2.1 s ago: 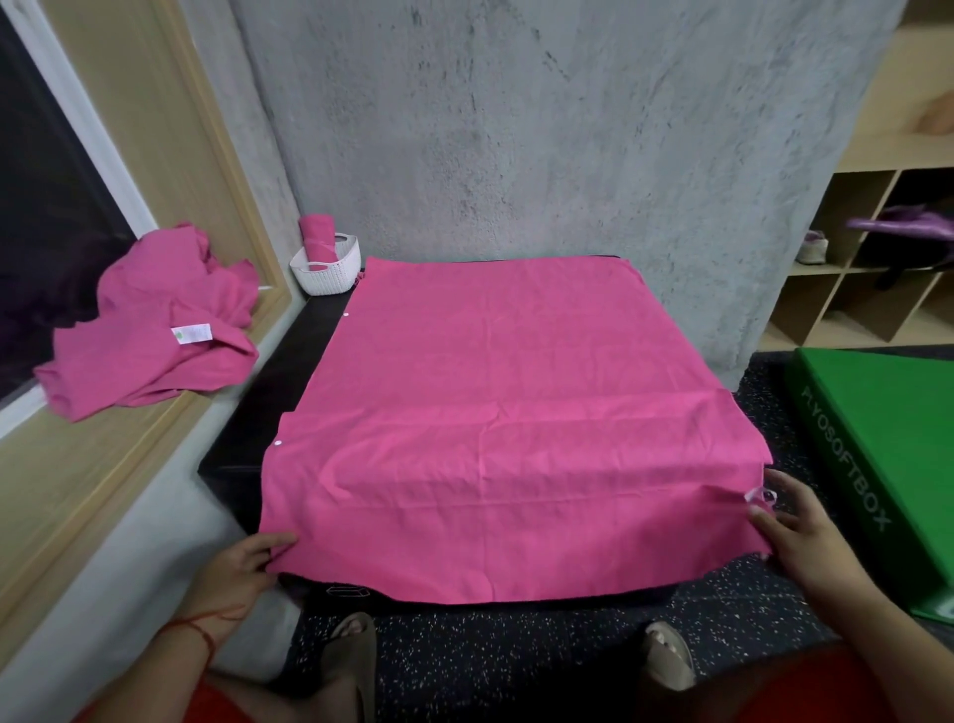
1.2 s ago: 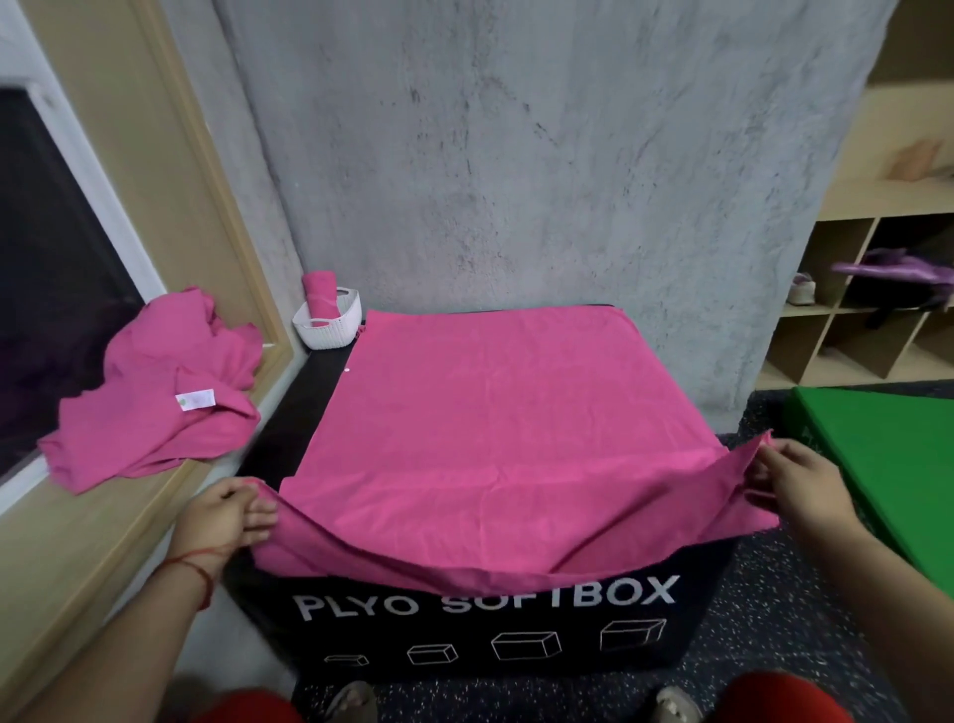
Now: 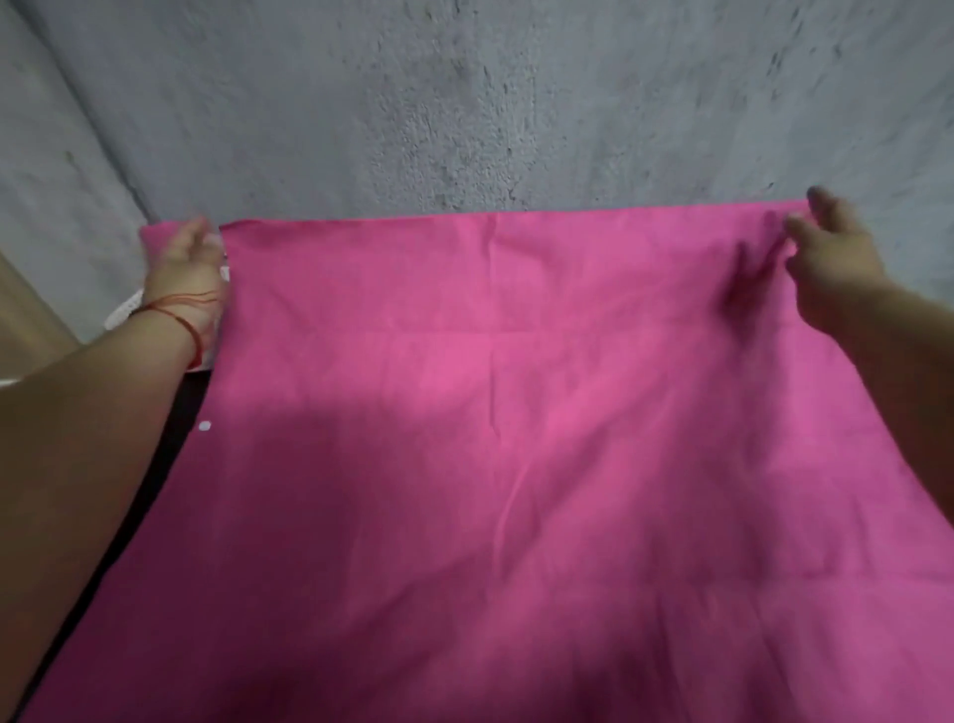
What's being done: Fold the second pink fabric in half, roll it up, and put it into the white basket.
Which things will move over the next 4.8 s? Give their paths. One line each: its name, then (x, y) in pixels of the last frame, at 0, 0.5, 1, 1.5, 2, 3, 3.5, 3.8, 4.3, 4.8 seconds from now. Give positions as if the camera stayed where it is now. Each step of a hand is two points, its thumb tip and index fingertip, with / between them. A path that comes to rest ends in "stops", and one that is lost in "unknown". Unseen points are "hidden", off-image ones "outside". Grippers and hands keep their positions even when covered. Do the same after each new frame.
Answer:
large pink fabric sheet: (507, 470) (527, 519) (527, 519) (524, 528) (530, 548) outside (566, 666) (563, 645) (551, 572) (538, 542)
left hand: (219, 243)/(213, 241) (296, 431)/(292, 410) (118, 680)/(135, 631) outside outside outside outside/(209, 711) (208, 581)/(219, 585) (297, 422)/(273, 419) (258, 379)/(252, 396)
right hand: (788, 229)/(796, 212) (716, 384)/(703, 355) (787, 643)/(765, 589) outside outside outside outside (727, 615)/(717, 566) (664, 427)/(663, 405) (619, 393)/(638, 393)

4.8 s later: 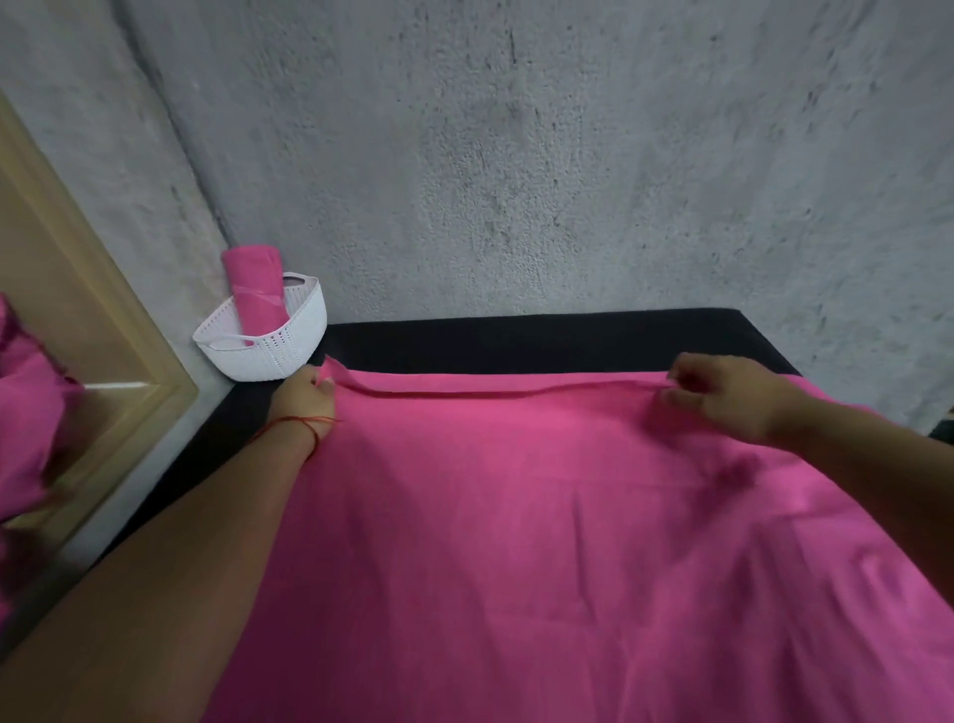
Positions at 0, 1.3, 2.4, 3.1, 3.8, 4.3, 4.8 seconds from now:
large pink fabric sheet: (581, 549) (555, 546) (544, 530) (542, 527) (567, 535) (553, 538) (552, 539)
left hand: (325, 384)/(320, 400) (301, 393)/(290, 401) (299, 385)/(290, 389) (579, 417)/(559, 390) (588, 416)/(560, 381) (588, 415)/(561, 380) (523, 421)/(507, 388)
right hand: (666, 402)/(684, 403) (683, 394)/(709, 402) (683, 375)/(696, 380) (683, 372)/(694, 374) (806, 382)/(822, 390) (798, 371)/(795, 354) (588, 432)/(601, 396)

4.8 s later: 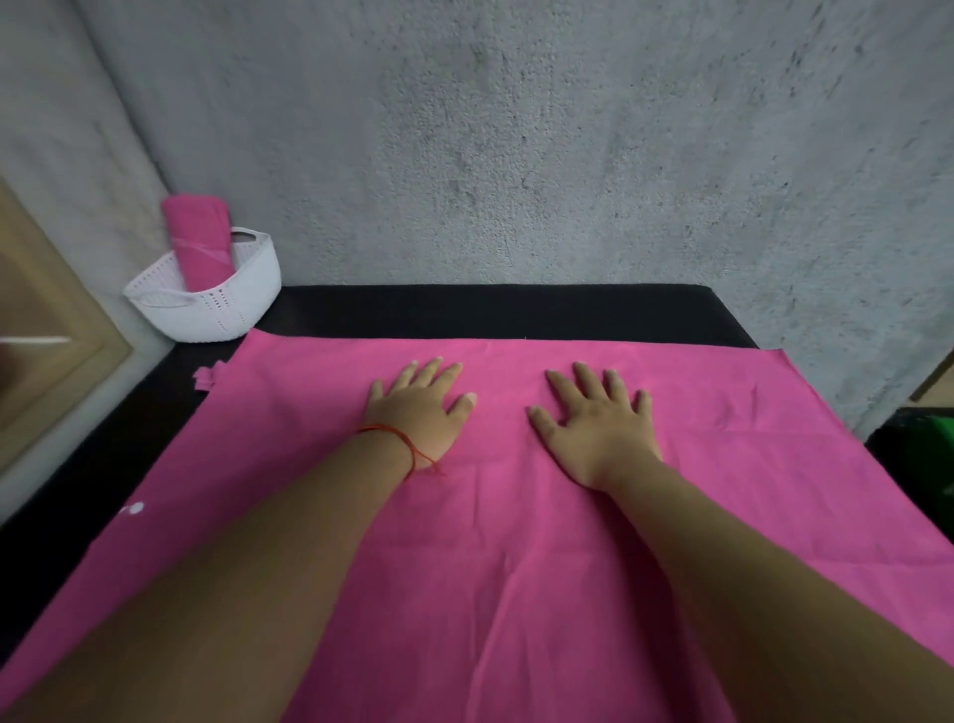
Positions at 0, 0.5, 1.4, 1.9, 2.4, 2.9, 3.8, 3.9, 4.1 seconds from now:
large pink fabric sheet: (504, 514) (496, 531) (498, 537) (482, 534) (512, 526) (512, 545) stops
left hand: (472, 393)/(460, 358) (135, 511)/(138, 472) (205, 391)/(231, 373) (234, 367)/(232, 351) (292, 372)/(276, 348) (469, 493)/(467, 439) (472, 471)/(457, 421) (407, 427)/(387, 387) (312, 389)/(288, 369)
right hand: (537, 406)/(556, 369) (534, 427)/(551, 392) (537, 513)/(562, 456) (537, 512)/(561, 455) (537, 512)/(557, 451) (535, 509)/(558, 450) (521, 471)/(529, 419) (592, 433)/(608, 389) (691, 397)/(721, 375)

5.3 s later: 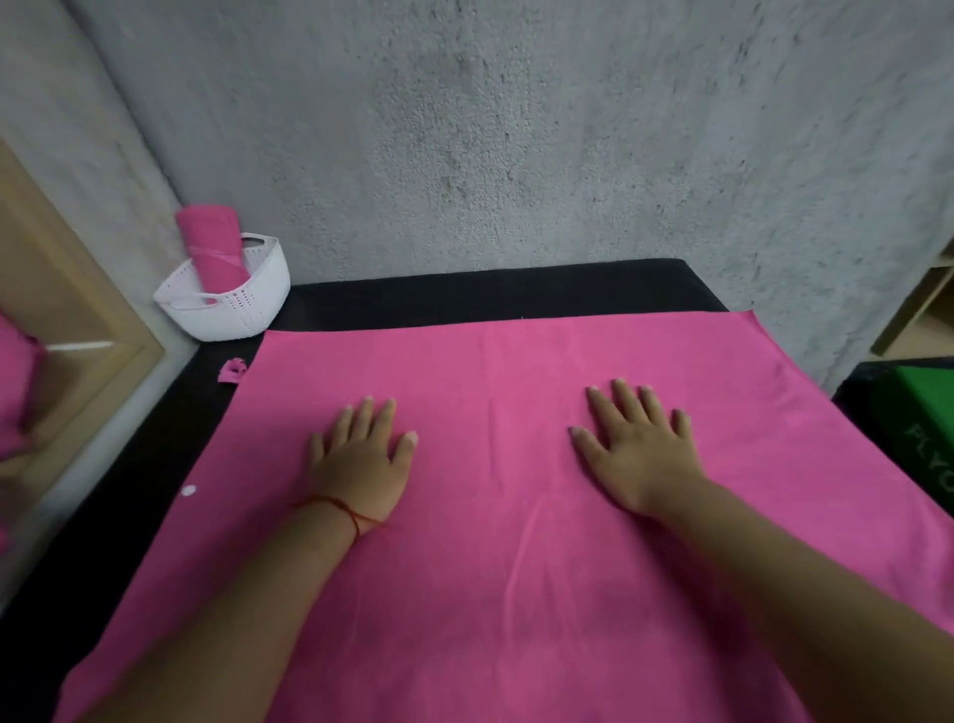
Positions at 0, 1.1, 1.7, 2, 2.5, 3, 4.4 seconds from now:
large pink fabric sheet: (514, 499) (514, 499) (521, 506) (508, 508) (501, 514) (493, 520) (503, 517)
left hand: (410, 436)/(388, 403) outside outside outside outside outside outside
right hand: (573, 430)/(592, 390) outside/(545, 628) (236, 567)/(249, 510) (229, 572)/(251, 504) stops

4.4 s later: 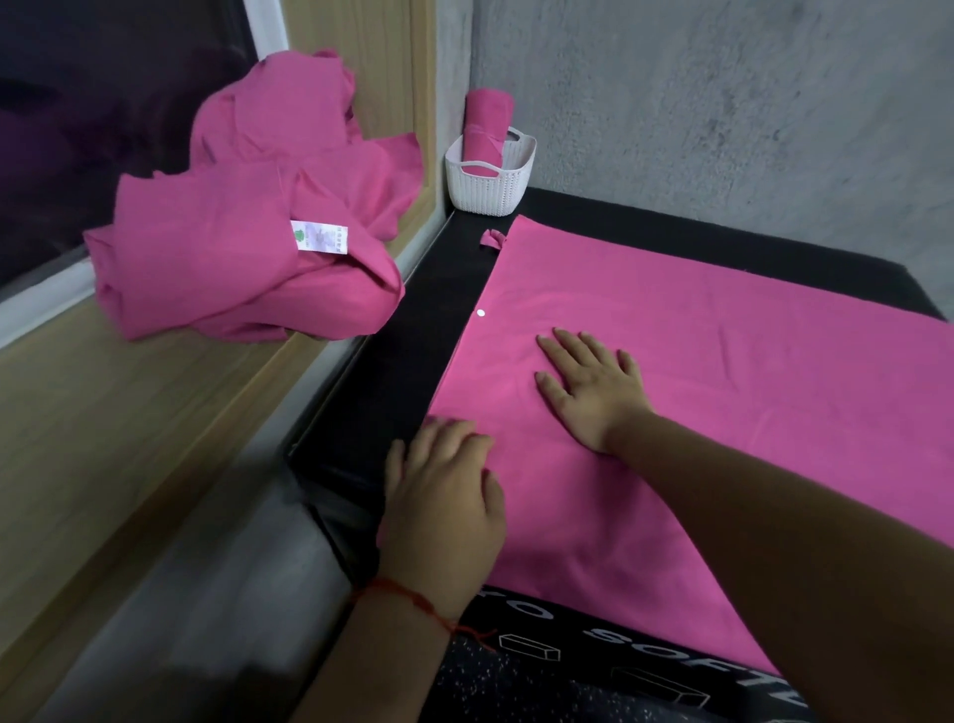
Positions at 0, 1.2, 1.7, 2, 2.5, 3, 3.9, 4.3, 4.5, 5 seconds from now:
large pink fabric sheet: (708, 417) (708, 417) (796, 453) (802, 452) (821, 453) (843, 457) outside outside outside outside
left hand: (497, 478)/(499, 443) outside outside outside outside outside outside stops
right hand: (542, 369)/(545, 332) outside outside outside outside outside outside outside outside outside

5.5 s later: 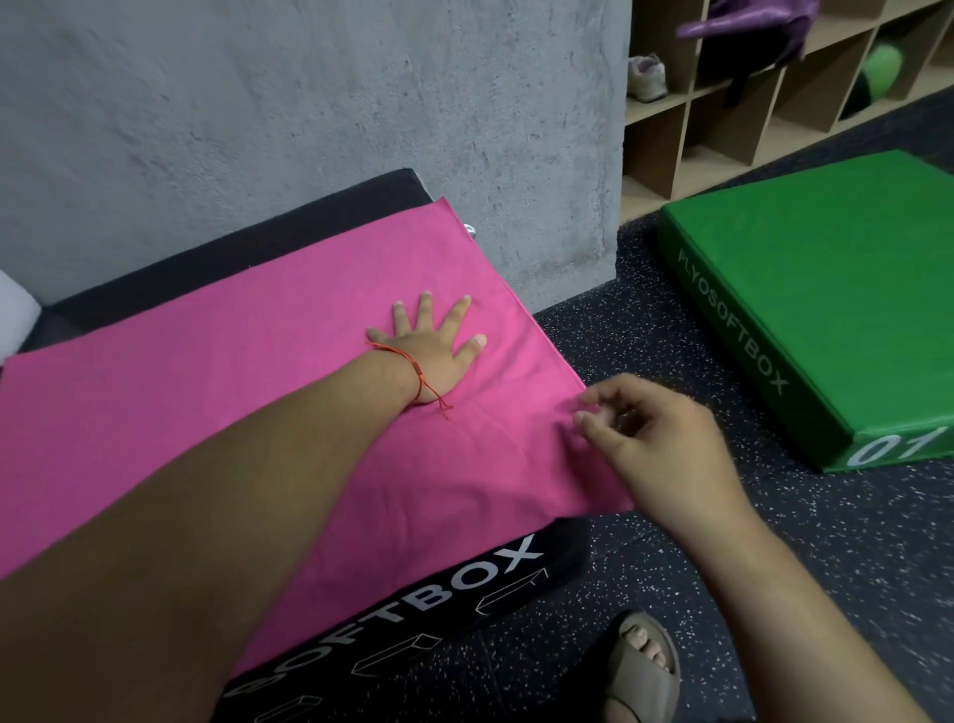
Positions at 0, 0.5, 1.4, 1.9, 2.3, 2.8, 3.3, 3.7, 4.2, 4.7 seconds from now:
large pink fabric sheet: (310, 417) (254, 451) (167, 495) (155, 515) (160, 512) (162, 516) (143, 525) (112, 545) (152, 517) (138, 518)
left hand: (481, 336)/(465, 299) (317, 472)/(325, 428) outside outside outside outside outside outside outside outside
right hand: (581, 422)/(587, 409) (426, 465)/(421, 432) (605, 505)/(611, 484) (618, 511)/(608, 543) (627, 506)/(624, 538) (630, 501)/(624, 532) (627, 495)/(624, 534) (612, 504)/(614, 524) (609, 498)/(604, 525) (637, 458)/(641, 503)

